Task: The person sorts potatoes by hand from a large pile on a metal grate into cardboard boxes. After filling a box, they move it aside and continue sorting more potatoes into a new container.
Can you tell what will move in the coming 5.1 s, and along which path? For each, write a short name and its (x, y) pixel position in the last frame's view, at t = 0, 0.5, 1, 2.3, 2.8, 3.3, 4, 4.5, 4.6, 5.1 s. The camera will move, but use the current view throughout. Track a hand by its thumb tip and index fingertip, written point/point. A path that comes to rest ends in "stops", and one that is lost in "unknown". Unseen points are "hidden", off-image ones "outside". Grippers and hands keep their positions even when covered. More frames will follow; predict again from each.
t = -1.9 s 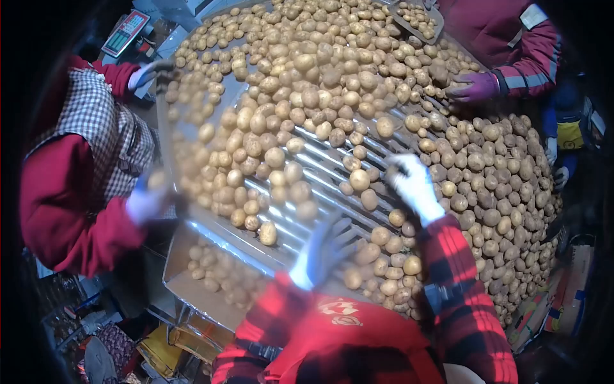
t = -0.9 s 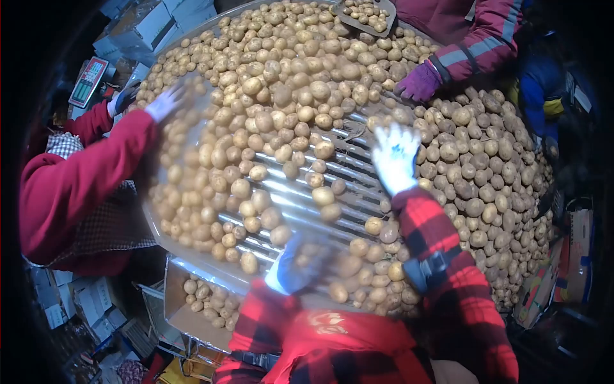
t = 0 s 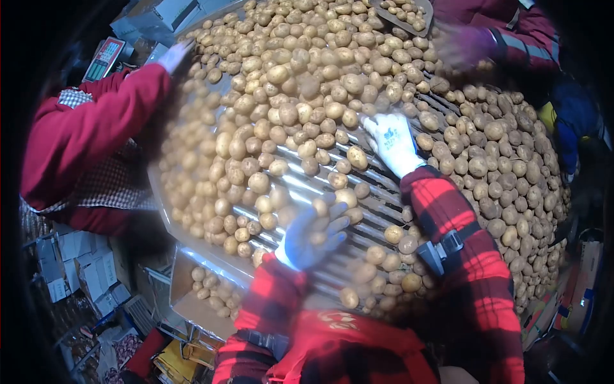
handful of small potatoes: (319, 228) (325, 225) (316, 214) (301, 221) (291, 227) (311, 226) (295, 247) (225, 310) (187, 325) (209, 331)
handful of potatoes: hidden hidden hidden hidden hidden hidden hidden (317, 285) (311, 296) (220, 335)
left hand: (308, 208)/(330, 193) (312, 205)/(332, 194) (295, 201)/(316, 186) (266, 216)/(284, 195) (265, 223)/(281, 208) (282, 220)/(303, 204) (271, 244)/(285, 235) (209, 307)/(220, 292) (176, 328)/(177, 313) (209, 330)/(209, 318)
right hand: (371, 135)/(366, 121) (360, 137)/(362, 129) (360, 115)/(351, 99) (344, 149)/(342, 131) (412, 166)/(407, 149) (390, 153)/(378, 138) (411, 127)/(411, 115) (309, 276)/(304, 267) (303, 288)/(300, 276) (223, 343)/(211, 327)

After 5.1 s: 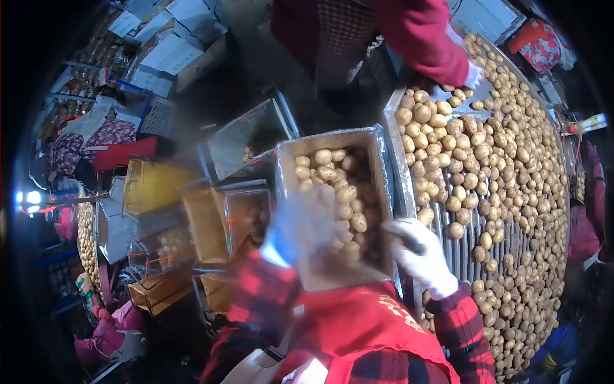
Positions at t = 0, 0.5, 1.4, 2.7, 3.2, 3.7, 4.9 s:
handful of small potatoes: (317, 213) (237, 148) hidden hidden hidden hidden hidden
left hand: (325, 214)/(333, 205) (233, 144)/(246, 139) (472, 232)/(489, 226) (509, 214)/(521, 211) (513, 254)/(523, 236) (462, 228)/(478, 216) (479, 261)/(483, 273)
right hand: (390, 249)/(389, 224) (388, 277)/(394, 255) (472, 227)/(496, 214) (530, 324)/(534, 334) (521, 256)/(528, 261) (451, 245)/(465, 229) (515, 254)/(516, 246)

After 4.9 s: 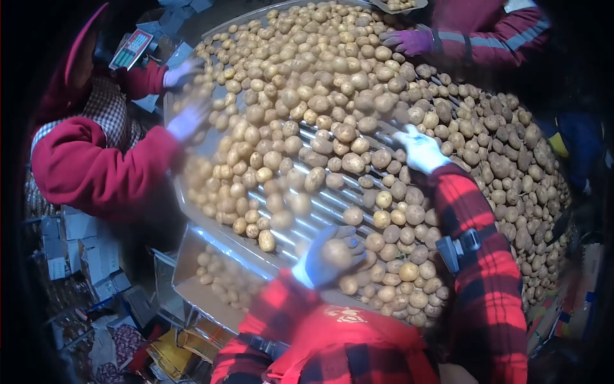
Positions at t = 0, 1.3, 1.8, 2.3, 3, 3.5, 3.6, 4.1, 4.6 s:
handful of large potatoes: (336, 253) (323, 255) (240, 303) (226, 342) hidden hidden hidden hidden hidden
left hand: (327, 232)/(354, 229) (300, 243)/(323, 233) (223, 304)/(242, 285) (220, 340)/(208, 334) (292, 308)/(295, 291) (291, 302)/(301, 285) (299, 303)/(306, 283) (270, 306)/(265, 289) (312, 268)/(322, 254)
right hand: (403, 148)/(399, 138) (319, 181)/(314, 173) (277, 286)/(275, 281) (287, 331)/(274, 314) (379, 262)/(378, 241) (341, 259)/(341, 248) (339, 260)/(336, 250) (341, 315)/(335, 292) (365, 237)/(362, 217)

